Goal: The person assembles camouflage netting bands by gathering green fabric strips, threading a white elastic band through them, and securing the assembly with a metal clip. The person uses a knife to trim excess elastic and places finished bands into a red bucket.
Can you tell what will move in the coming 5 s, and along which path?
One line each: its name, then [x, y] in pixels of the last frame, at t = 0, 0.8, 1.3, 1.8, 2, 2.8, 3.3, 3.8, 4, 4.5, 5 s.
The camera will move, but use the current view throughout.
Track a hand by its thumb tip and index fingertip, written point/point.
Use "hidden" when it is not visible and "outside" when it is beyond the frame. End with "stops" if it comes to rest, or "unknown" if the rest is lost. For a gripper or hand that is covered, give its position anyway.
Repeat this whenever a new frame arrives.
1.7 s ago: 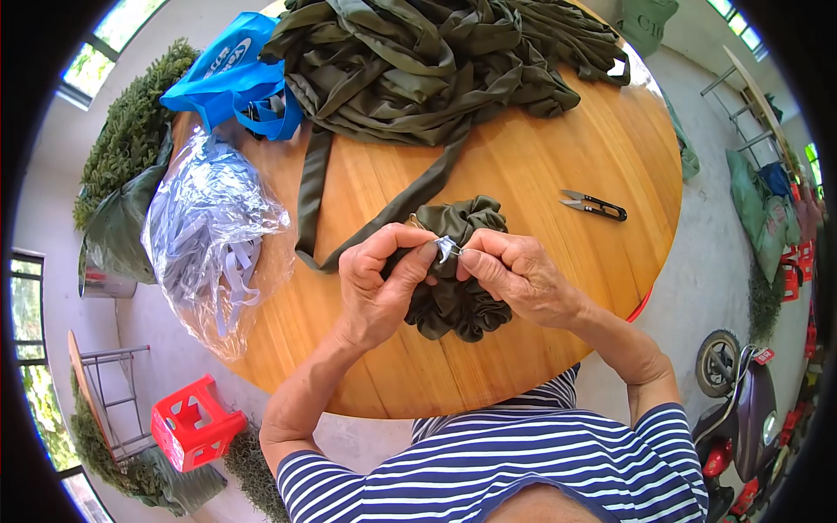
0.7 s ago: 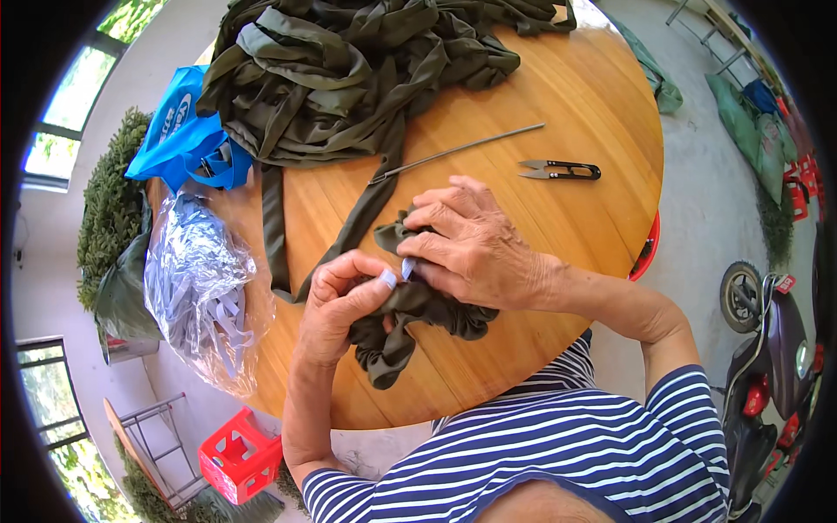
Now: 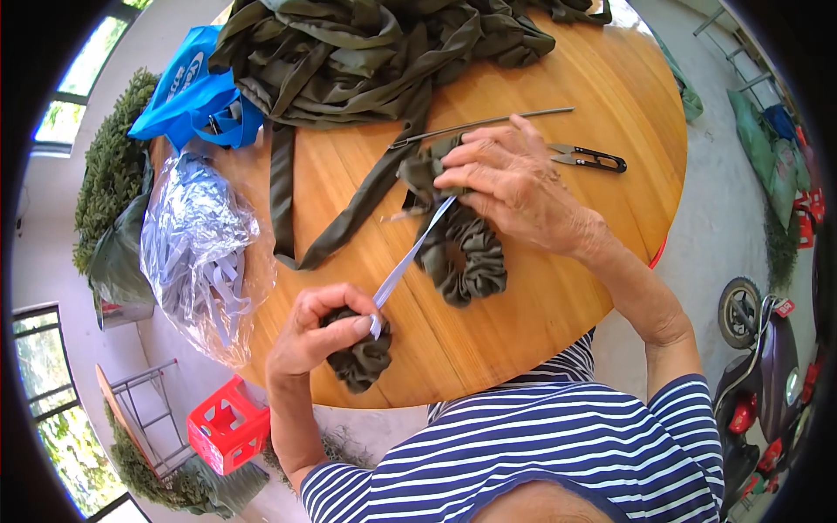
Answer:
olive green fabric scrunchie with white elastic: [358, 353] [368, 343] [374, 345] [378, 361] [385, 364] [406, 368] [405, 366] [408, 366] stops
olive green fabric scrunchie with white elastic: [429, 173] [407, 205] [438, 211] stops
black thread snips: [588, 158] [588, 158] [581, 157] [579, 217] [510, 281] [460, 269] [456, 234] [486, 297] [472, 299] [463, 303] [460, 299]
left hand: [371, 327]/[372, 323] [374, 303]/[381, 301] [364, 295]/[379, 297] [349, 305]/[368, 308] [359, 313]/[377, 319] [469, 341]/[464, 336] [465, 339]/[464, 327] [467, 339]/[466, 328] [473, 338]/[465, 331] [471, 340]/[467, 331] [471, 344]/[470, 332]
right hand: [468, 196]/[452, 182] [424, 256]/[426, 241] [587, 164]/[589, 136] [585, 220]/[565, 218] [503, 298]/[479, 265] [455, 309]/[475, 310] [443, 269]/[475, 292] [488, 287]/[538, 326] [476, 294]/[534, 328] [464, 302]/[528, 324] [468, 297]/[534, 319]

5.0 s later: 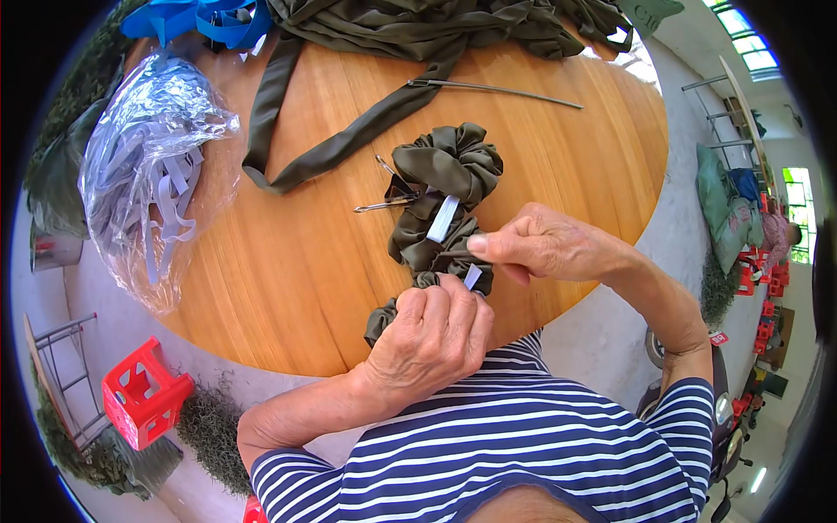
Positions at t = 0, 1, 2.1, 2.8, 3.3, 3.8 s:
olive green fabric scrunchie with white elastic: [383, 323] [486, 317] [494, 324] [494, 337] [501, 330] [506, 322]
black thread snips: [460, 252] [530, 137] stops
left hand: [454, 309]/[457, 294] [481, 300]/[484, 288] [483, 286]/[480, 277] [486, 290]/[484, 281] [495, 319]/[497, 297] [492, 288]/[491, 277]
right hand: [475, 249]/[532, 286] [503, 238]/[499, 233] [501, 261]/[484, 250] [510, 275]/[506, 278] [514, 306]/[525, 289] [512, 267]/[527, 270]

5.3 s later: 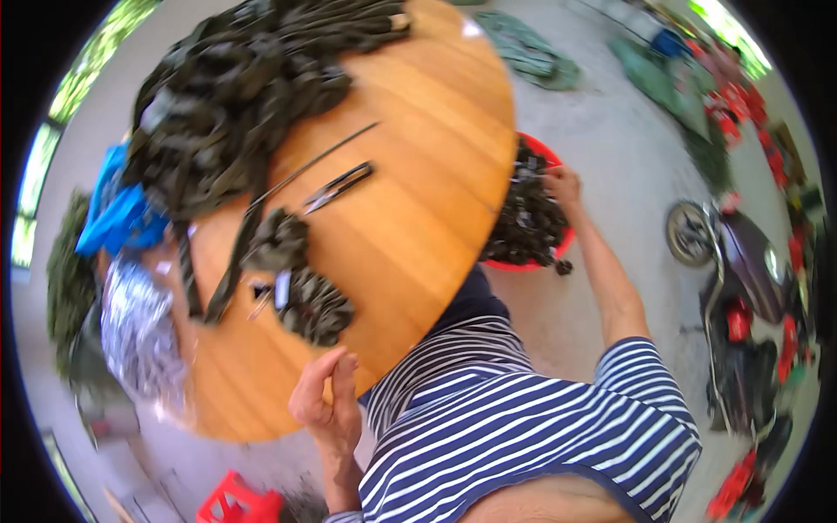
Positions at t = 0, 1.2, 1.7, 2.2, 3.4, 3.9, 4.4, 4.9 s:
olive green fabric scrunchie with white elastic: [279, 241] [302, 276] [338, 321] [328, 345] [338, 368] [328, 371] [325, 369] [322, 397]
olive green fabric scrunchie with white elastic: [318, 309] [249, 282] [268, 273] [299, 271] [304, 246] [300, 262] [299, 248] [312, 228]
black metal binder clip: [262, 293] hidden hidden [352, 285] [341, 260] hidden hidden hidden
left hand: [339, 361]/[336, 354] [307, 292]/[306, 280] [303, 295]/[309, 289] [292, 313]/[300, 317] [338, 339]/[342, 340] [326, 341]/[335, 342] [328, 348]/[333, 354] [342, 370]/[352, 372]
right hand: [540, 173]/[542, 171] [289, 268]/[306, 259] [282, 287]/[290, 279] [354, 292]/[309, 284] [339, 262]/[327, 252] [338, 304]/[331, 302] [332, 282]/[323, 282] [340, 267]/[332, 268]

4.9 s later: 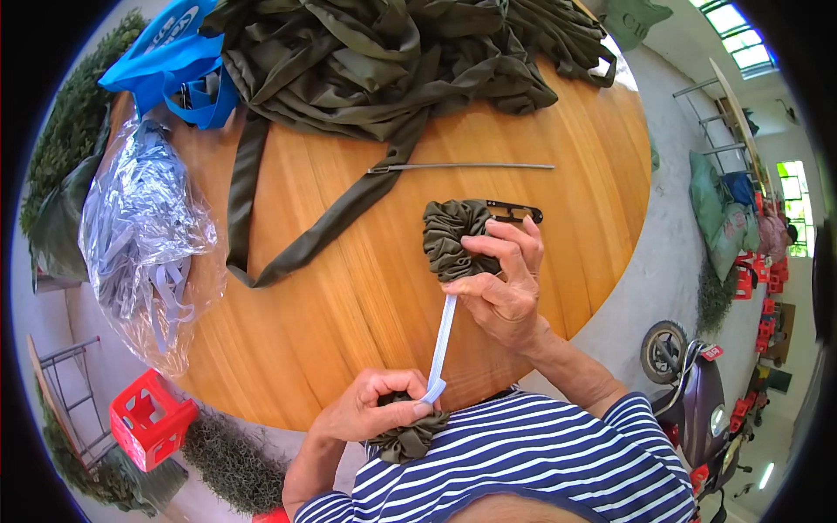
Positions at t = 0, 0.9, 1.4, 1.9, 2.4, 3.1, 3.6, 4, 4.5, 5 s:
olive green fabric scrunchie with white elastic: [408, 431] [442, 411] [441, 412] [443, 411] [443, 410] [445, 408] [444, 409] [444, 405] [448, 403] [440, 411]
olive green fabric scrunchie with white elastic: [459, 239] [400, 278] stops
black thread snips: [513, 212] [507, 220] [531, 345] [470, 345] [450, 346] [492, 246] [465, 210] stops
left hand: [426, 402]/[430, 404] [450, 383]/[448, 378] [449, 385]/[448, 378] [448, 386]/[450, 378] [447, 388]/[449, 380] [448, 388]/[451, 381] [447, 391]/[450, 383] [442, 382]/[444, 374] [438, 374]/[444, 360] [439, 376]/[441, 342]
right hand: [455, 288]/[452, 289] [536, 230]/[538, 205] [529, 368]/[513, 350] [482, 343]/[496, 353] [461, 343]/[490, 352] [486, 259]/[495, 247] [454, 364]/[449, 355] [451, 363]/[436, 346] [453, 351]/[445, 341] [451, 368]/[450, 368]

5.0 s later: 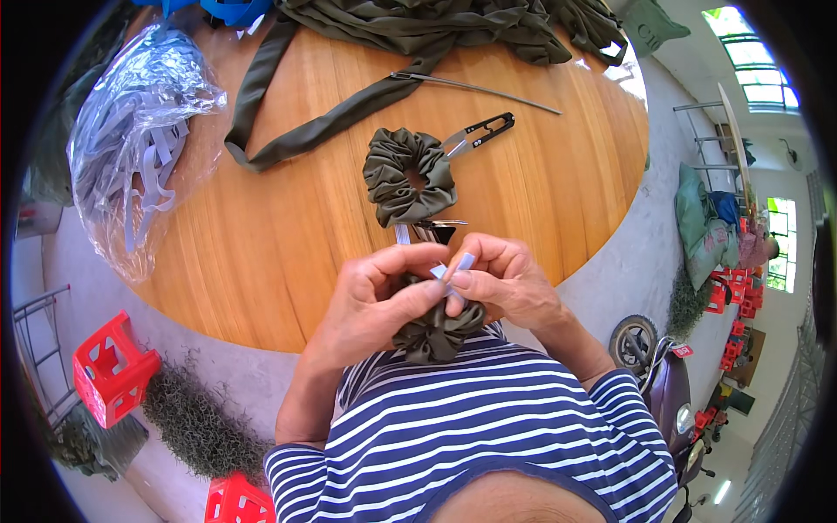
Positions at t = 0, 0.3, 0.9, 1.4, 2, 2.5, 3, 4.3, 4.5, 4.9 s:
olive green fabric scrunchie with white elastic: [438, 329] [437, 330] [442, 323] [452, 327] [536, 288] hidden hidden hidden hidden hidden
olive green fabric scrunchie with white elastic: [409, 177] [409, 177] [409, 177] [409, 177] [409, 177] [409, 177] [409, 177] [392, 296] [399, 284] [417, 276]
black metal binder clip: [438, 233] [438, 233] [438, 233] [438, 233] [438, 233] [438, 233] [438, 233] [488, 216] [485, 165] [485, 165]
left hand: [440, 288]/[443, 255] [437, 284]/[443, 275] [449, 313]/[452, 286] [437, 286]/[436, 262] [463, 296]/[460, 292] [368, 262]/[365, 253] [364, 241]/[393, 217] [396, 310]/[392, 301] [400, 298]/[396, 285] [422, 288]/[416, 276]
right hand: [456, 276]/[453, 279] [453, 300]/[456, 292] [462, 301]/[481, 287] [453, 282]/[473, 285] [573, 286]/[579, 291] [612, 239]/[614, 241] [425, 270]/[450, 192] [494, 212]/[483, 195] [497, 173]/[508, 145] [431, 257]/[429, 247]

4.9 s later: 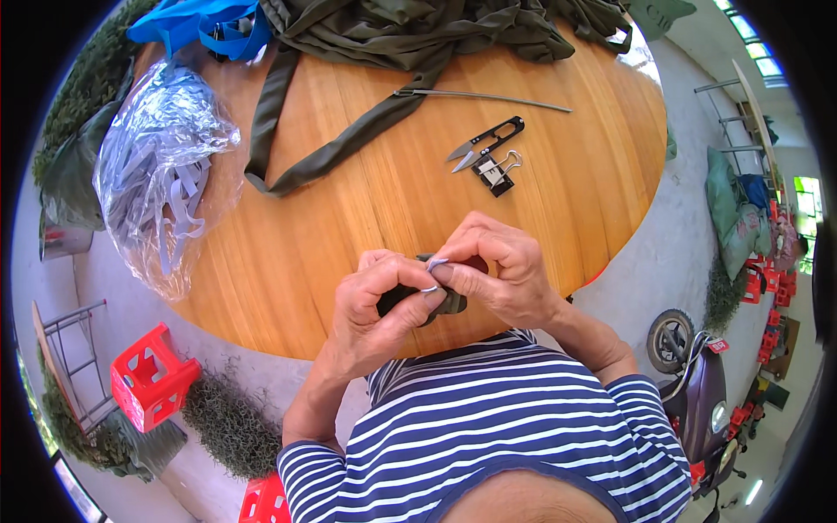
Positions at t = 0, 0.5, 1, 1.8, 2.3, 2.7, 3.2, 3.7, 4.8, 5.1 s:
olive green fabric scrunchie with white elastic: [429, 290] [430, 288] [451, 321] [461, 303] [460, 300] [460, 293] [462, 298] [450, 289] hidden hidden
long metal threading needle: [487, 97] [487, 97] [487, 97] [487, 97] [487, 97] [487, 97] [487, 97] [487, 97] [487, 97] [414, 91]
left hand: [437, 300]/[431, 289] [434, 288]/[429, 279] [433, 287]/[428, 279] [446, 275]/[441, 254] [442, 270]/[440, 263] [454, 282]/[446, 264] [451, 260]/[456, 260] [395, 247]/[397, 259] [381, 266]/[388, 264] [318, 274]/[328, 267]
right hand: [443, 271]/[441, 261] [449, 270]/[437, 260] [451, 276]/[436, 263] [476, 246]/[472, 241] [460, 259]/[463, 249] [471, 274]/[483, 264] [470, 251]/[481, 248] [480, 296]/[499, 297] [621, 143]/[618, 136] [403, 103]/[411, 93]

